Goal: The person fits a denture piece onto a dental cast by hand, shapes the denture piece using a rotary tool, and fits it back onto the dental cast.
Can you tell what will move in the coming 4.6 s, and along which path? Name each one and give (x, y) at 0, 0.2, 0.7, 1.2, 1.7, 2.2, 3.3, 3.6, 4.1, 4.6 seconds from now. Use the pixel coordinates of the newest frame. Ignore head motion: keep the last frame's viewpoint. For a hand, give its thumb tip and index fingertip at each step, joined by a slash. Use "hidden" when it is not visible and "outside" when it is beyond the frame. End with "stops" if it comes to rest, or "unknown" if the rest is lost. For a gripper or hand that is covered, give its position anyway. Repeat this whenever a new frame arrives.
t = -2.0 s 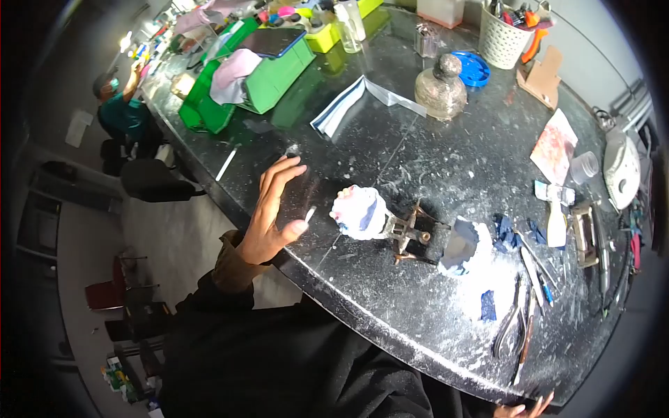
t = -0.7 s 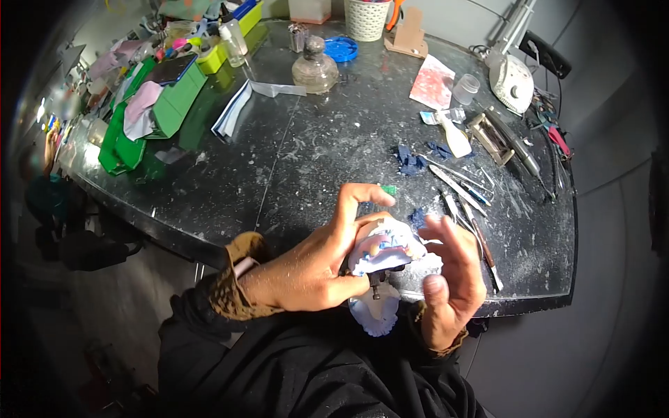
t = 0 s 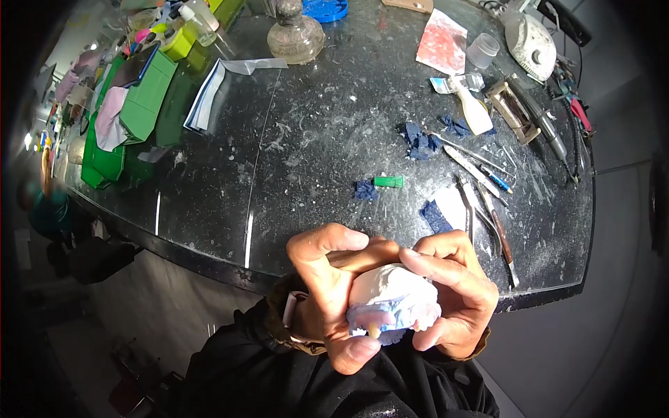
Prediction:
white dental cast on metal articulator: (393, 299) (394, 305) (394, 309) (396, 287) (394, 295) (386, 306) (374, 272) (375, 275) (379, 304) (379, 280)
pink partial denture piece: (395, 319) (394, 328) (391, 323) (391, 289) (383, 297) (378, 303) (438, 208) stops
left hand: (376, 349)/(338, 228) (383, 359)/(349, 248) (370, 358)/(339, 252) (374, 315)/(338, 184) (426, 307)/(349, 203) (395, 384)/(347, 195) (365, 292)/(369, 227) (358, 287)/(377, 232) (392, 341)/(356, 237) (388, 295)/(382, 234)
right hand: (397, 361)/(404, 257) (394, 360)/(402, 272) (400, 371)/(415, 273) (402, 324)/(418, 255) (404, 325)/(421, 276) (394, 311)/(422, 293) (463, 249)/(482, 222) (476, 267)/(499, 243) (475, 180)/(475, 157) (452, 146)/(452, 132)

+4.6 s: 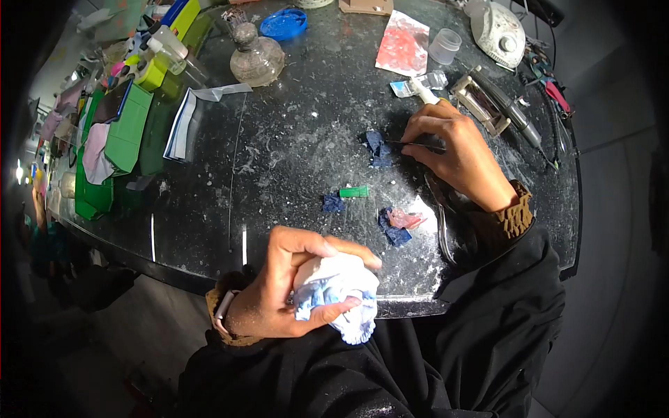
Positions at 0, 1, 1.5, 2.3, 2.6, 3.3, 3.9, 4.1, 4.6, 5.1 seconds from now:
white dental cast on metal articulator: (339, 289) (310, 254) (304, 245) (331, 254) (327, 256) (307, 264) (335, 264) (335, 266) (332, 253) (325, 249)
pink partial denture piece: (405, 218) (405, 218) (405, 218) (408, 209) (468, 241) (329, 276) (335, 284) (333, 291) (340, 264) (337, 263)
dark blue articulating paper strip: (394, 230) (433, 267) (344, 246) (330, 249) (333, 253) (343, 259) (350, 281) (346, 288) (322, 261) (306, 259)
left hand: (351, 302)/(332, 250) (255, 233)/(337, 205) (306, 256)/(334, 208) (297, 247)/(338, 207) (302, 250)/(337, 210) (278, 254)/(338, 216) (326, 304)/(312, 203) (326, 309)/(305, 204) (339, 273)/(316, 193) (322, 272)/(309, 184)
right hand: (413, 151)/(412, 137) (445, 249)/(451, 246) (329, 278)/(358, 259) (428, 214)/(416, 198) (472, 231)/(458, 197) (343, 266)/(329, 244) (343, 321)/(358, 230) (348, 323)/(352, 239) (349, 320)/(349, 221) (342, 292)/(346, 227)

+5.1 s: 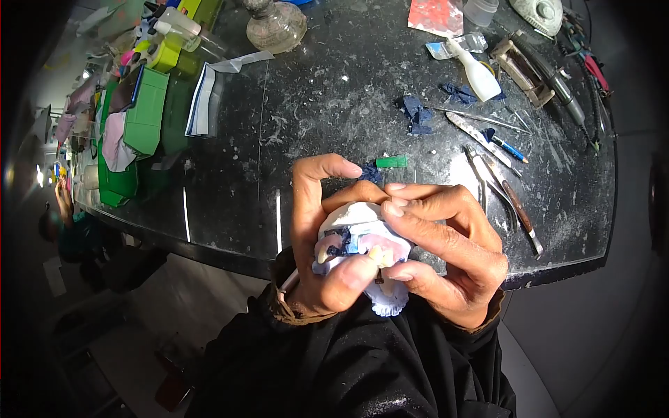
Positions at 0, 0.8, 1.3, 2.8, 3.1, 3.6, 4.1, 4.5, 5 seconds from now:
white dental cast on metal articulator: (362, 235) (373, 258) (374, 272) (427, 241) (425, 238) (431, 236) (430, 267) (427, 279) (429, 274)
pink partial denture piece: (374, 248) (374, 277) (370, 295) (437, 256) (438, 252) (450, 252) (433, 292) (427, 307) (430, 303)
dark blue articulating paper strip: (340, 241) (371, 269) (386, 289) (447, 240) (444, 237) (452, 236) (446, 278) (441, 295) (443, 289)
left hand: (357, 262)/(342, 159) (415, 295)/(372, 165) (366, 303)/(365, 178) (425, 261)/(411, 145) (425, 259)/(407, 137) (420, 261)/(407, 146) (454, 275)/(419, 170) (461, 287)/(438, 182) (460, 287)/(438, 174)
right hand: (378, 283)/(385, 211) (393, 319)/(394, 234) (388, 340)/(397, 247) (442, 256)/(454, 232) (440, 252)/(452, 227) (449, 256)/(461, 225) (427, 300)/(460, 275) (425, 321)/(452, 295) (424, 313)/(455, 287)

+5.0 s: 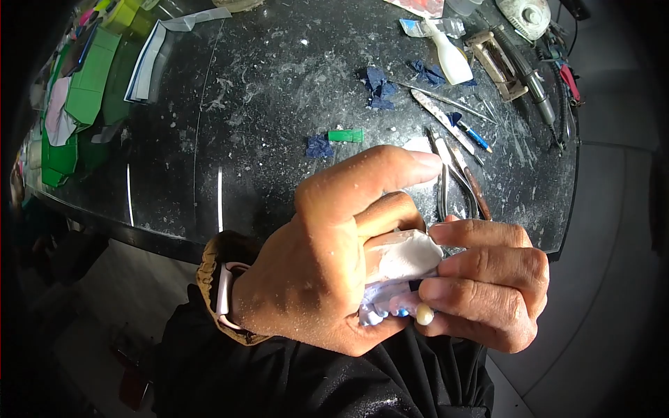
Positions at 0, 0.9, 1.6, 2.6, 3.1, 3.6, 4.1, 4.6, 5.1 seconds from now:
white dental cast on metal articulator: (399, 268) (389, 230) (270, 149) (266, 142) stops
pink partial denture piece: (408, 305) (428, 268) (473, 281) (488, 341) (476, 330) (479, 267) (510, 198) (498, 256) (493, 243)
dark blue articulating paper strip: (415, 285) (417, 239) (224, 114) (216, 108) stops
corded rotary tool handpiece: (532, 84) (532, 84) (532, 84) (532, 84) (532, 84) (532, 84) (530, 50) (518, 216) (507, 227)
left hand: (428, 281)/(429, 142) (391, 253)/(378, 92) (250, 173)/(237, 69) (442, 381)/(459, 269) (445, 349)/(458, 326) (464, 329)/(454, 282) (486, 288)/(460, 223) (484, 295)/(468, 280) (486, 285)/(465, 262)
right hand: (390, 311)/(433, 284) (398, 260)/(443, 225) (441, 292)/(473, 237) (483, 334)/(488, 201) (513, 354)/(528, 284) (557, 101)/(561, 86) (528, 51)/(536, 22) (462, 247)/(540, 203) (455, 243)/(532, 214)

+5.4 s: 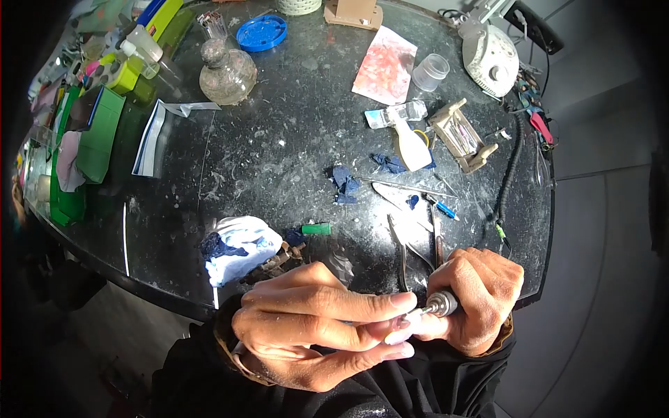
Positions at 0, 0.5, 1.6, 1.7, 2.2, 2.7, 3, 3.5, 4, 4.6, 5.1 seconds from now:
pink partial denture piece: (401, 328) (403, 328) (402, 327) (402, 330) (404, 332) (405, 330) (405, 331) (404, 331) (406, 336) (410, 338) (409, 317)
corded rotary tool handpiece: (444, 303) (443, 302) (439, 302) (444, 301) (442, 302) (443, 302) (443, 303) (444, 303) (443, 307) (444, 310) (496, 285)
left hand: (396, 346)/(379, 340) (397, 343)/(377, 342) (395, 349)/(387, 332) (398, 349)/(384, 336) (395, 355)/(388, 334) (394, 352)/(389, 333) (395, 351)/(390, 331) (398, 352)/(391, 330) (397, 356)/(394, 338) (397, 358)/(390, 341) (395, 333)/(390, 327)
right hand: (382, 322)/(446, 293) (383, 319)/(447, 295) (383, 319)/(445, 292) (387, 319)/(449, 293) (386, 320)/(447, 293) (386, 319)/(447, 291) (387, 317)/(447, 288) (387, 319)/(449, 294) (387, 324)/(449, 294) (388, 343)/(447, 291) (435, 338)/(452, 269)

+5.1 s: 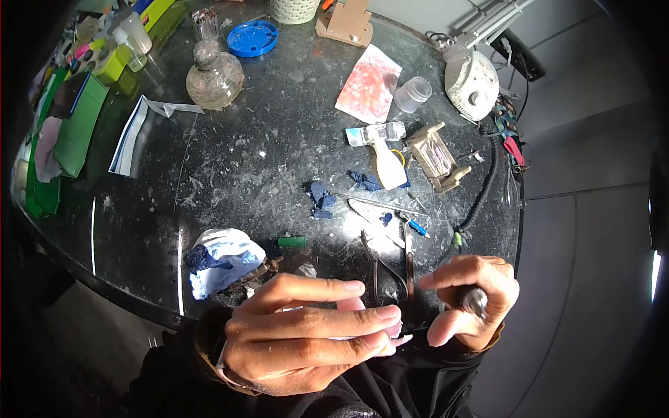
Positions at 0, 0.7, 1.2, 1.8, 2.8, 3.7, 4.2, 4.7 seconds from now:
pink partial denture piece: (391, 328) (395, 299) (421, 337) (421, 323) (360, 343) (368, 366) (374, 366) (398, 369)
corded rotary tool handpiece: (473, 299) (463, 337) (428, 310) (421, 304) (434, 314) (426, 327) (422, 327) (473, 298)
left hand: (377, 343)/(375, 338) (377, 351)/(384, 263) (370, 349)/(395, 317) (370, 342)/(394, 323) (378, 360)/(356, 357) (386, 339)/(374, 365) (379, 338)/(389, 364) (385, 347)/(389, 356)
right hand: (415, 347)/(428, 284) (399, 345)/(396, 324) (387, 348)/(414, 296) (396, 338)/(413, 291) (368, 330)/(447, 306) (369, 339)/(446, 305) (372, 333)/(446, 303) (407, 306)/(450, 288)

